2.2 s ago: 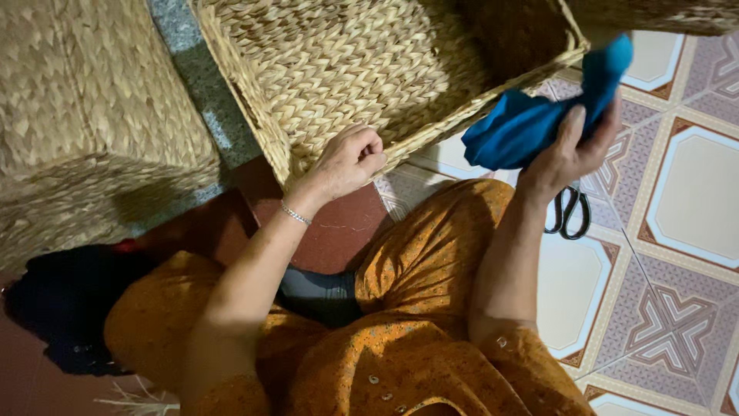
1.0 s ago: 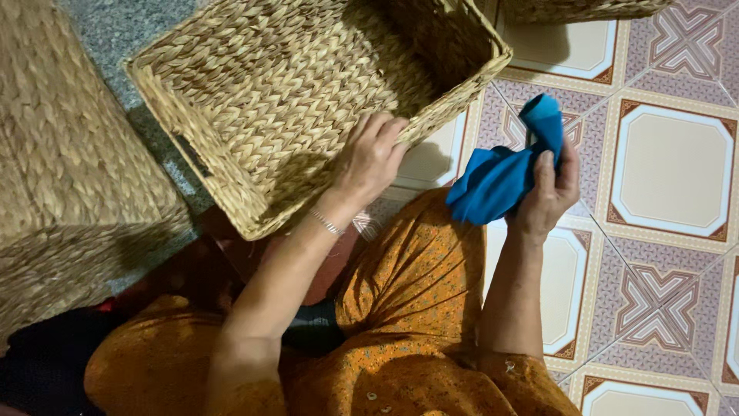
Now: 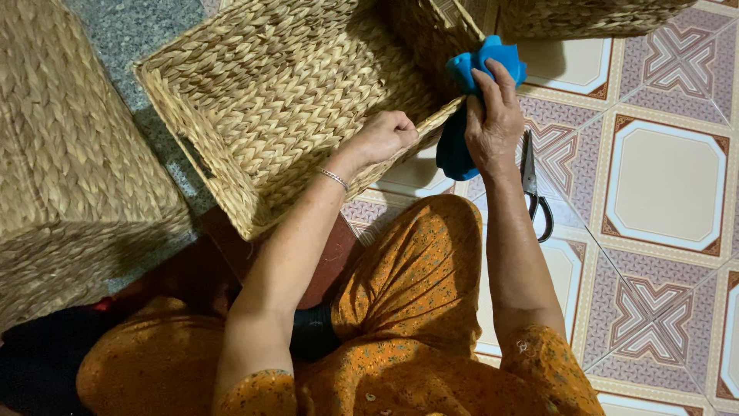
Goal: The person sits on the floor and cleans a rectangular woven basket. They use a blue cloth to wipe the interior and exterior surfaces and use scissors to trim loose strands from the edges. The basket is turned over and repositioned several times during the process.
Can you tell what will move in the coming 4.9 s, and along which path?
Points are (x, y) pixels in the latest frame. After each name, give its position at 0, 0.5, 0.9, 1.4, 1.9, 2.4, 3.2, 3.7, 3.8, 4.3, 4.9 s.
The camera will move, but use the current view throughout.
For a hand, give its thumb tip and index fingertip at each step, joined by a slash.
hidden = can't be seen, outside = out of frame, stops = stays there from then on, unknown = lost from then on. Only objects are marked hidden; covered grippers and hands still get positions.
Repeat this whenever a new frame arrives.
rectangular woven basket: (318, 98) (319, 90) (319, 89) (320, 91) (335, 78) (340, 65) (284, 93) (317, 85) (317, 85) (318, 87) (330, 98)
blue cloth: (473, 92) (474, 86) (441, 105) (301, 232) (421, 132) (319, 190) (393, 146) (485, 80) (451, 112) (328, 168) (356, 158)
left hand: (415, 135)/(411, 137) (411, 135)/(410, 131) (370, 166)/(367, 136) (220, 172)/(191, 151) (209, 108)/(179, 100) (198, 74)/(169, 35) (226, 211)/(195, 180) (312, 193)/(298, 190) (314, 194)/(299, 191) (304, 205)/(283, 167) (309, 213)/(287, 166)
right hand: (474, 97)/(477, 71) (473, 94)/(476, 69) (430, 119)/(425, 99) (299, 230)/(278, 210) (413, 137)/(401, 118) (317, 221)/(290, 204) (396, 159)/(384, 145) (485, 55)/(477, 40) (447, 96)/(441, 81) (339, 196)/(314, 179) (352, 180)/(335, 161)

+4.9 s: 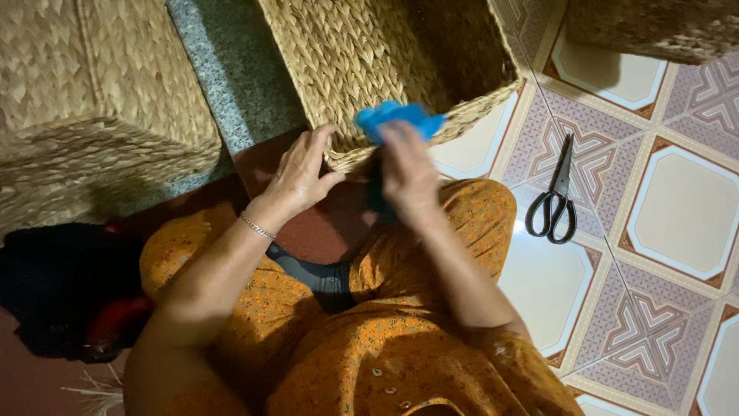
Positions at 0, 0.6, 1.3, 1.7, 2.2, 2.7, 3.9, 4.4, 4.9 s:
rectangular woven basket: (389, 64) (380, 60) (378, 56) (355, 41) (340, 36) (339, 37) (355, 45) stops
blue cloth: (393, 133) (484, 110) (395, 157) (395, 149) (392, 158) (393, 157) (404, 171) stops
black scissors: (557, 194) (557, 194) (557, 194) (557, 194) (557, 194) (557, 194) (582, 183) (587, 129) (575, 110)
left hand: (339, 177)/(329, 125) (344, 172)/(332, 122) (292, 171)/(307, 119) (412, 86)/(415, 82) (469, 95)/(463, 99) (464, 92)/(460, 99) (483, 87)/(479, 93) (486, 84)/(481, 91) (488, 84)/(483, 92)
right hand: (393, 151)/(383, 128) (490, 96)/(496, 72) (409, 150)/(405, 129) (368, 176)/(364, 145) (354, 193)/(350, 173) (354, 192)/(350, 171) (584, 197)/(572, 199) (630, 125)/(544, 150) (591, 93)/(535, 132)

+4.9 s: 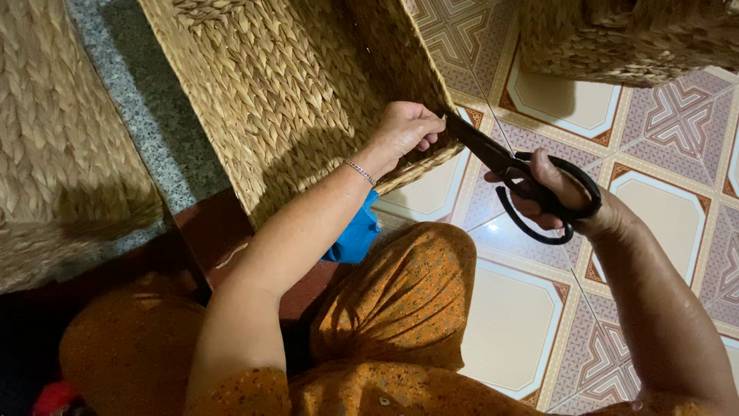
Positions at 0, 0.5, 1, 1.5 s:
black scissors: (520, 179) (512, 178) (503, 162) (548, 177)
left hand: (442, 123)/(438, 131) (443, 125)/(438, 131) (441, 124)/(438, 129) (416, 71)/(417, 86)
right hand: (537, 152)/(488, 182) (497, 170)/(502, 195) (498, 144)/(485, 173) (559, 173)/(525, 174)

